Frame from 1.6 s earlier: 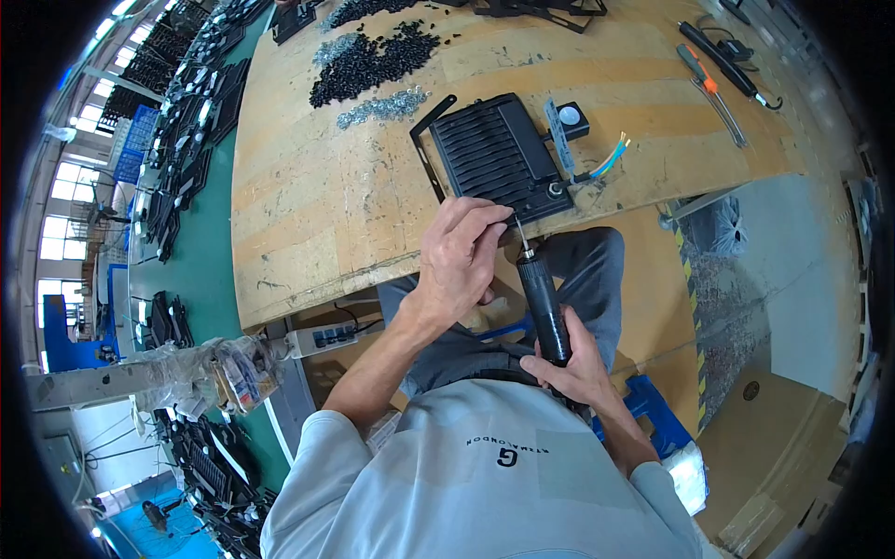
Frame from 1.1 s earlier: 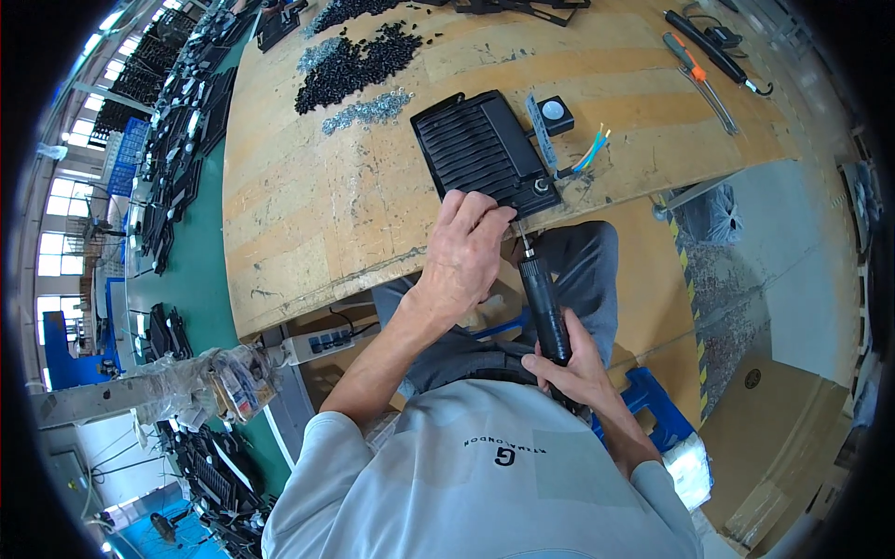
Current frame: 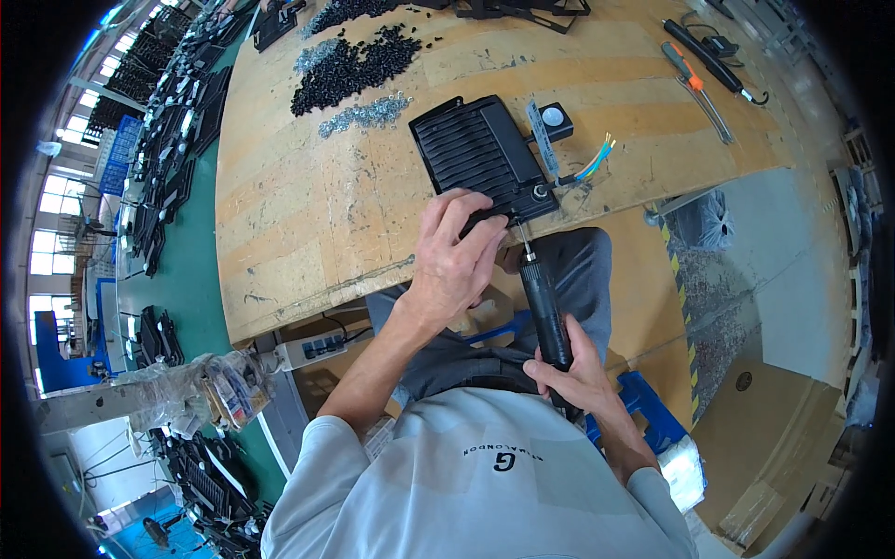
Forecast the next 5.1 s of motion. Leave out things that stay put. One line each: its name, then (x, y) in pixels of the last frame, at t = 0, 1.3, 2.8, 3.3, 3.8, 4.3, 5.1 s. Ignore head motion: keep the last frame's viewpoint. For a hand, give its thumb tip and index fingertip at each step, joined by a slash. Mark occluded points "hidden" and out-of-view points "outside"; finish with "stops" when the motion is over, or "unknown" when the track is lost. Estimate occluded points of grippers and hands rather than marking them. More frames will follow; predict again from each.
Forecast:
black electric screwdriver: (545, 313) (563, 315) (593, 353) (568, 354) (563, 350) (559, 348) (528, 318)
black sensor floodlight with bracket: (482, 161) (475, 166) (513, 160) (496, 169) stops
left hand: (493, 233)/(499, 217) (481, 240)/(494, 216) (535, 245)/(543, 222) (417, 194)/(416, 172) (337, 105)/(340, 100) (322, 110)/(326, 104) (435, 203)/(454, 201)
right hand: (524, 364)/(537, 323) (548, 365)/(551, 322) (585, 394)/(580, 351) (561, 412)/(561, 362) (550, 400)/(558, 361) (550, 393)/(553, 352) (513, 384)/(525, 328)

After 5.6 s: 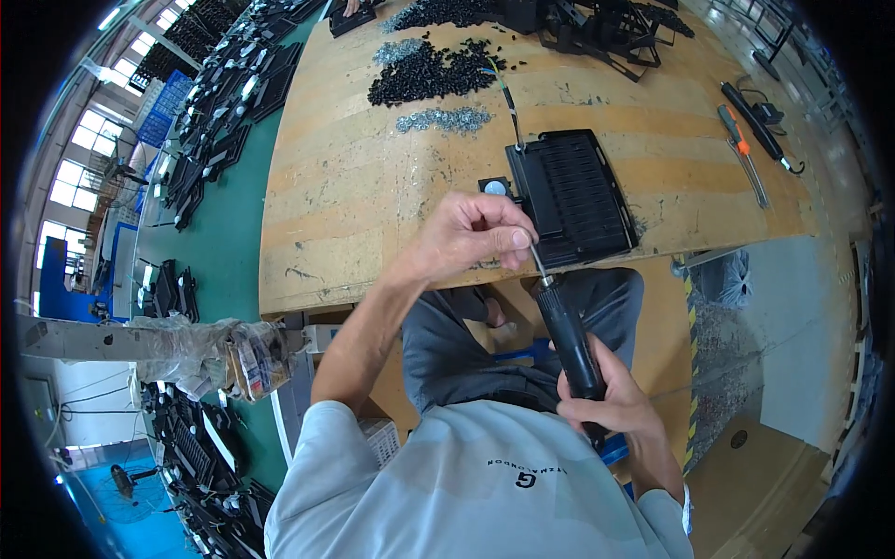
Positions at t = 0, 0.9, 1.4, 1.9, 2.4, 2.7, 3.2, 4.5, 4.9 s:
black electric screwdriver: (569, 345) (578, 336) (600, 349) (604, 355) (598, 362) (605, 368) (596, 364) (586, 352) (588, 348)
small black screw: (531, 240) (555, 226) (596, 251) (600, 260) (591, 263) (598, 272) (582, 270) (579, 262) (577, 257)
left hand: (522, 228)/(528, 229) (551, 243)/(561, 235) (444, 140)/(442, 132) (439, 136)/(441, 131) (433, 128)/(431, 125) (486, 194)/(488, 194) (564, 244)/(568, 237) (567, 250)/(578, 244) (572, 251)/(588, 242)
right hand: (563, 409)/(563, 362) (548, 391)/(568, 341) (565, 397)/(589, 357) (569, 407)/(592, 366) (566, 412)/(590, 369) (575, 416)/(594, 374) (572, 409)/(588, 373) (566, 398)/(579, 354) (570, 395)/(581, 353)

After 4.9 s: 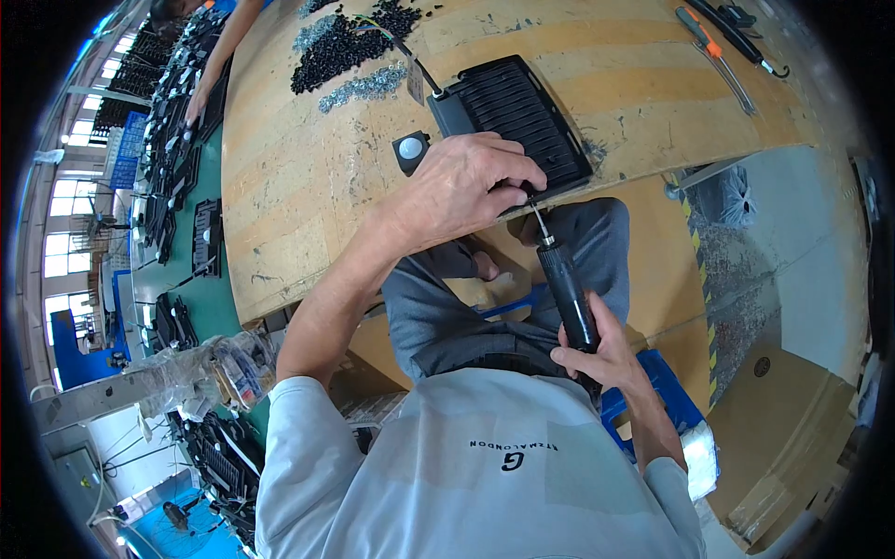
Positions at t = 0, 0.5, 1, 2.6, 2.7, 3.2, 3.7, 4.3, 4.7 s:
black electric screwdriver: (566, 298) (567, 294) (566, 298) (586, 321) (589, 315) (592, 242) (561, 213) (582, 237) (582, 238)
black sensor floodlight with bracket: (510, 131) (509, 132) (512, 132) (505, 170) (501, 164) (437, 295) (232, 473) (249, 531) (231, 526)
left hand: (519, 194)/(535, 181) (507, 156)/(536, 144) (500, 166)/(539, 145) (490, 274)/(534, 220) (483, 253)/(515, 201) (411, 374)/(383, 312) (267, 512)/(230, 507) (259, 544)/(245, 545) (234, 541)/(219, 549)
right hand: (552, 352)/(560, 304) (550, 351)/(559, 302) (548, 353)/(559, 304) (570, 368)/(593, 327) (574, 358)/(591, 322) (592, 264)/(591, 243) (581, 235)/(585, 232) (572, 248)/(583, 243) (565, 249)/(577, 244)

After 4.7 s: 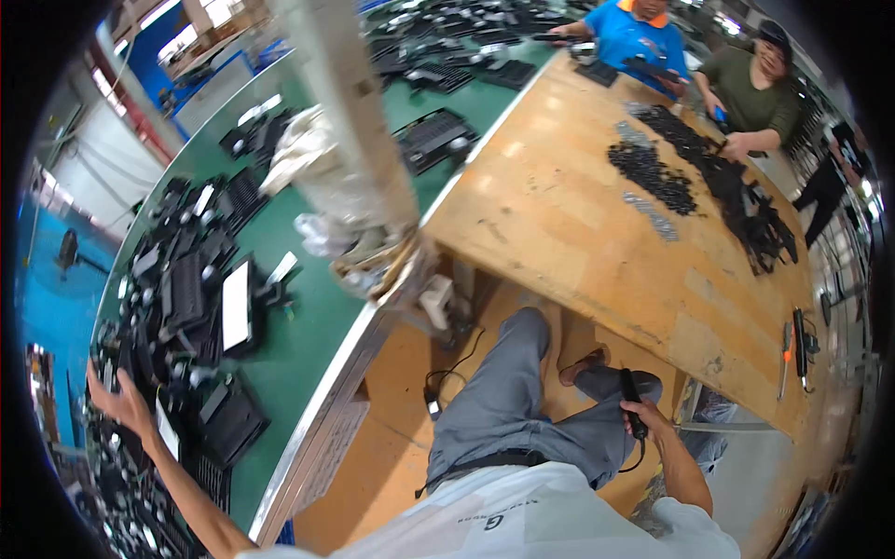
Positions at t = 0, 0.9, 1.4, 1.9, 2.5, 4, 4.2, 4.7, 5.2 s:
black electric screwdriver: (632, 402) (634, 425) (639, 411) (627, 428) (612, 448) (632, 428) (630, 434) stops
black sensor floodlight: (434, 140) (419, 145) (343, 170) stops
black sensor floodlight: hidden (470, 68) (470, 68) (470, 68) (447, 90) (685, 295) stops
black U-shaped mounting bracket: hidden hidden hidden hidden hidden hidden hidden (769, 251) (722, 319)
left hand: (111, 376)/(87, 364) (425, 137)/(422, 136) (382, 145)/(380, 142) (411, 90)/(365, 85) (383, 101)/(366, 101) (719, 274)/(726, 267) (731, 268)/(741, 263) (754, 237)/(772, 237) (703, 342)/(706, 340)
right hand: (619, 402)/(624, 404) (626, 412)/(625, 406) (612, 376)/(606, 371) (565, 319)/(558, 318) (611, 422)/(609, 418) (625, 433)/(623, 420) (625, 435)/(623, 423) (634, 439)/(630, 429) (632, 438)/(630, 428)

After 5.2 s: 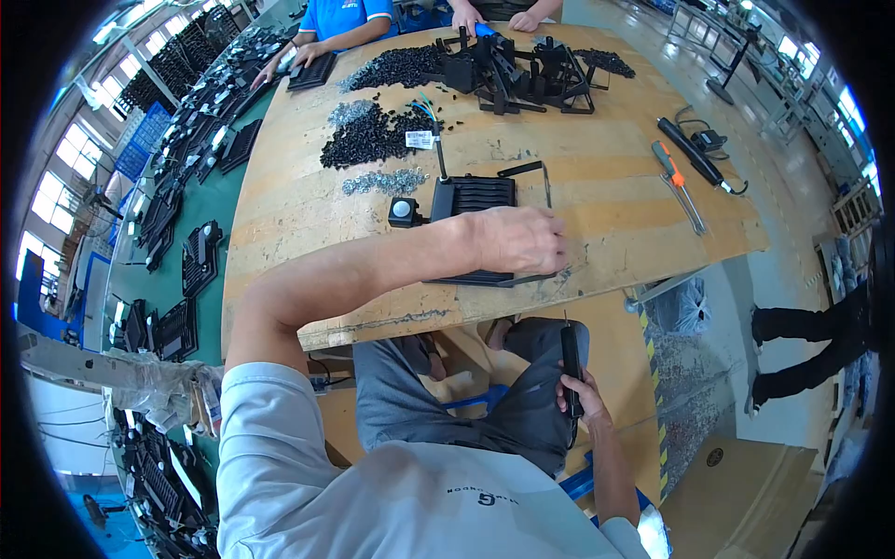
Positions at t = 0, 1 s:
black U-shaped mounting bracket: (548, 217) (520, 219)
left hand: (538, 260)/(543, 253) (525, 289)/(540, 265)

